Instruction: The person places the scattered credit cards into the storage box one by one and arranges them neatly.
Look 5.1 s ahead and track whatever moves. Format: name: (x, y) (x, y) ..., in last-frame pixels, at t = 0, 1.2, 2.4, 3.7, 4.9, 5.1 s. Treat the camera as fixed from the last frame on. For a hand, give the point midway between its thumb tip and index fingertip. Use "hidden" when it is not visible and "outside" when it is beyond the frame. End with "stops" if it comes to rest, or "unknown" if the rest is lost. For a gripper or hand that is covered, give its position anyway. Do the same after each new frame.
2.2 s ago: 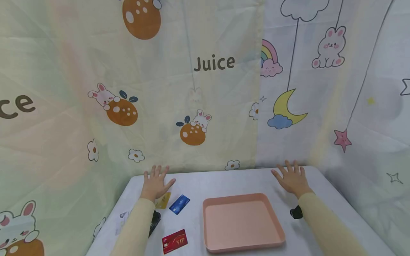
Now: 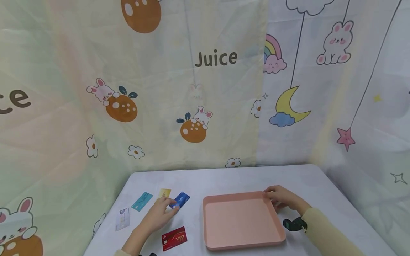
red VIP card: (174, 238) (174, 238) (174, 238) (176, 213) (202, 212) (205, 212)
left hand: (179, 209) (170, 244) (168, 245) (166, 213) (192, 209) (195, 211)

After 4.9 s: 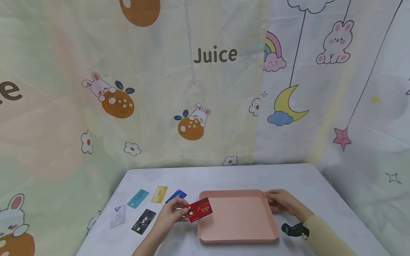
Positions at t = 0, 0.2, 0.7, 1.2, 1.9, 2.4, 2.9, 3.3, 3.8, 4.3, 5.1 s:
red VIP card: (199, 210) (202, 210) (212, 213) (216, 218) (222, 221) (224, 221) (224, 221) (225, 221) (227, 221) (230, 222) (236, 223)
left hand: (189, 208) (192, 209) (202, 210) (207, 215) (213, 218) (214, 218) (214, 218) (215, 218) (217, 218) (221, 219) (228, 219)

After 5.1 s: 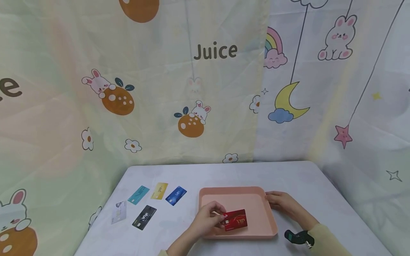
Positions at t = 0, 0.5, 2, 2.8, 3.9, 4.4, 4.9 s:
red VIP card: (235, 220) (238, 224) (249, 227) (253, 228) (257, 227) stops
left hand: (227, 216) (231, 219) (240, 223) (245, 224) (247, 225) (247, 225) (245, 222)

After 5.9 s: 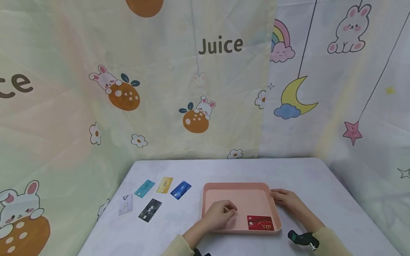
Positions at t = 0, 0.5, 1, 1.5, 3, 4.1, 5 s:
left hand: (238, 213) (234, 210) (232, 208) (230, 204) (210, 190) (200, 191) (189, 191)

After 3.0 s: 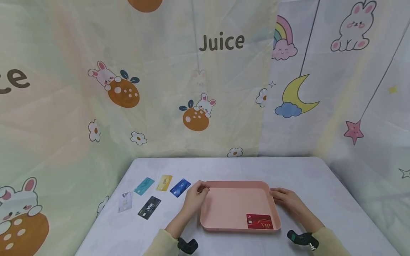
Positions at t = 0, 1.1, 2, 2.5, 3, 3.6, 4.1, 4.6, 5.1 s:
left hand: (210, 189) (199, 189) (188, 189) (187, 188) (182, 189) stops

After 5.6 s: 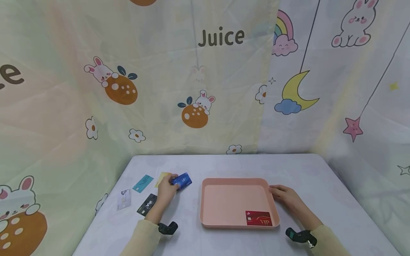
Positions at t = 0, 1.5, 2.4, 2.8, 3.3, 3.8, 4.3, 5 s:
dark blue VIP card: (181, 181) (192, 176) (199, 176) (201, 179) (206, 180) (208, 180) (211, 182) (214, 186)
left hand: (178, 181) (183, 175) (189, 175) (192, 177) (196, 177) (199, 178) (202, 178) (206, 181)

